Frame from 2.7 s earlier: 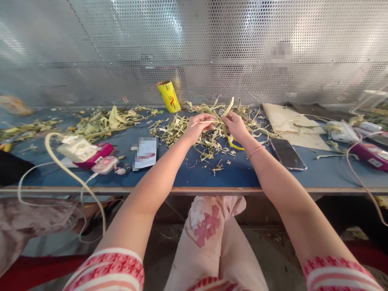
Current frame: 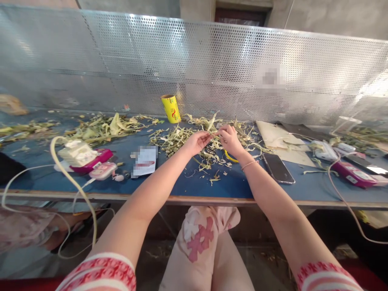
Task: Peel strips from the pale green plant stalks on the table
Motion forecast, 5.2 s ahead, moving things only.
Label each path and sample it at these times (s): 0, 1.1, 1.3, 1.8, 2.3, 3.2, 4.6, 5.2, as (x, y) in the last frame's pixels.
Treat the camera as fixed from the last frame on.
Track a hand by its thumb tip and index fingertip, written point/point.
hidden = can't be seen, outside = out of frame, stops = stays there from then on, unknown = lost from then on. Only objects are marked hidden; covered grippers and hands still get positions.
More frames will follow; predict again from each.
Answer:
left hand: (207, 133)/(207, 132) (212, 136)/(211, 136) (214, 137)/(213, 137) (217, 141)/(213, 143) (218, 139)/(214, 142) (220, 141)/(214, 143) (217, 144)/(211, 147) (220, 143)/(217, 143)
right hand: (221, 137)/(214, 135) (213, 135)/(213, 136) (215, 134)/(216, 134) (215, 132)/(218, 138) (215, 133)/(214, 136) (215, 133)/(219, 132) (216, 138)/(213, 138) (212, 137)/(211, 137)

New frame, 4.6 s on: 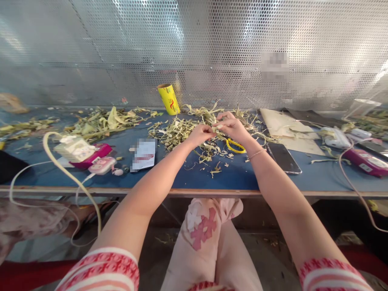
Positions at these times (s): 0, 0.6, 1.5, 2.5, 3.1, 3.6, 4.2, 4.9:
left hand: (218, 135)/(211, 138) (221, 133)/(218, 133) (212, 122)/(213, 127) (216, 123)/(214, 129) (221, 130)/(218, 134) (218, 127)/(213, 130) (219, 133)/(216, 128) (218, 125)/(216, 126)
right hand: (216, 128)/(213, 128) (212, 126)/(211, 127) (218, 119)/(216, 123) (219, 117)/(219, 127) (218, 119)/(217, 122) (219, 117)/(215, 120) (217, 118)/(221, 125) (216, 121)/(221, 124)

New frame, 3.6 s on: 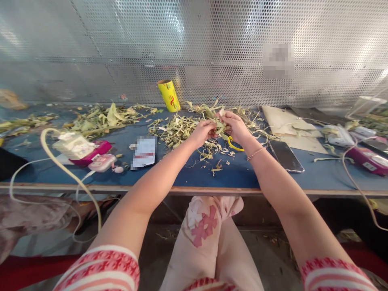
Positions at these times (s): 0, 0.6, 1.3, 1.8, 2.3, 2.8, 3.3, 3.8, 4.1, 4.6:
left hand: (219, 124)/(214, 127) (220, 130)/(218, 125) (219, 122)/(217, 124) (216, 127)/(216, 123) (220, 123)/(217, 122) (218, 120)/(215, 121) (217, 119)/(214, 120) (216, 119)/(213, 121) (217, 122)/(215, 121) (217, 123)/(217, 119)
right hand: (220, 114)/(216, 117) (218, 115)/(223, 122) (217, 118)/(222, 122) (218, 117)/(222, 119) (221, 116)/(225, 117) stops

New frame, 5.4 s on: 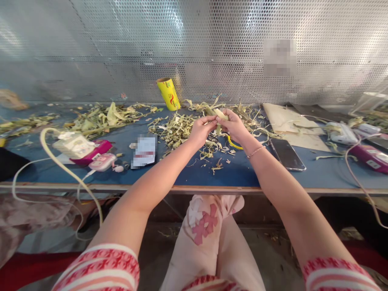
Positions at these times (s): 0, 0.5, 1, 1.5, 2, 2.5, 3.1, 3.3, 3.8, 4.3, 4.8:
left hand: (219, 121)/(217, 117) (219, 122)/(218, 118) (219, 123)/(216, 119) (221, 131)/(221, 120) (220, 117)/(219, 123) (214, 117)/(213, 122) (218, 118)/(217, 121) (216, 116)/(215, 122) (214, 114)/(210, 122) (208, 109)/(205, 118) (212, 111)/(208, 119)
right hand: (214, 117)/(222, 118) (216, 115)/(223, 119) (225, 105)/(228, 114) (233, 103)/(230, 111) (218, 119)/(219, 118) (223, 108)/(220, 116) (224, 107)/(228, 118) (228, 105)/(230, 116) (230, 105)/(231, 113) (235, 103)/(233, 110) (231, 105)/(228, 114)

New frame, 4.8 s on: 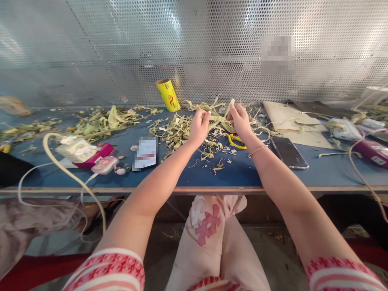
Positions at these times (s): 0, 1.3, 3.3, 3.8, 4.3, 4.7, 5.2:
left hand: (211, 111)/(208, 119) (214, 110)/(212, 120) (219, 116)/(214, 123) (210, 109)/(209, 119) (212, 112)/(211, 121) (216, 115)/(215, 126) (215, 120)/(217, 123)
right hand: (231, 104)/(228, 114) (217, 116)/(220, 121) (218, 116)/(219, 118) (218, 114)/(216, 113) (220, 112)/(219, 113) (222, 112)/(223, 113) (221, 115)/(224, 116)

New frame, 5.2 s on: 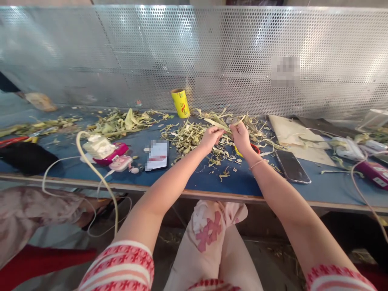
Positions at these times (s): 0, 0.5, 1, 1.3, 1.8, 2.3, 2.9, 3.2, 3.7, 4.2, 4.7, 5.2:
pale green plant stalk: (226, 129) (227, 129) (228, 131) (229, 133) (228, 134) (221, 128) (225, 130) (227, 131) (226, 132) (222, 132) (224, 130) (229, 137)
left hand: (224, 130)/(226, 133) (223, 131)/(223, 133) (223, 130)/(225, 127) (226, 133)/(228, 131) (228, 140)/(224, 142) (217, 127)/(216, 128) (226, 136)/(226, 137) (224, 133)/(223, 134) (222, 131)/(221, 134) (225, 137)/(219, 141) (223, 125)/(223, 134) (227, 131)/(222, 141)
right hand: (230, 126)/(232, 128) (230, 126)/(232, 128) (228, 125)/(233, 132) (226, 127)/(232, 133) (224, 128)/(228, 133) (224, 136)/(217, 135) (225, 131)/(227, 134) (227, 126)/(228, 133) (230, 123)/(230, 128) (223, 131)/(219, 131) (224, 130)/(222, 130) (229, 128)/(228, 128)

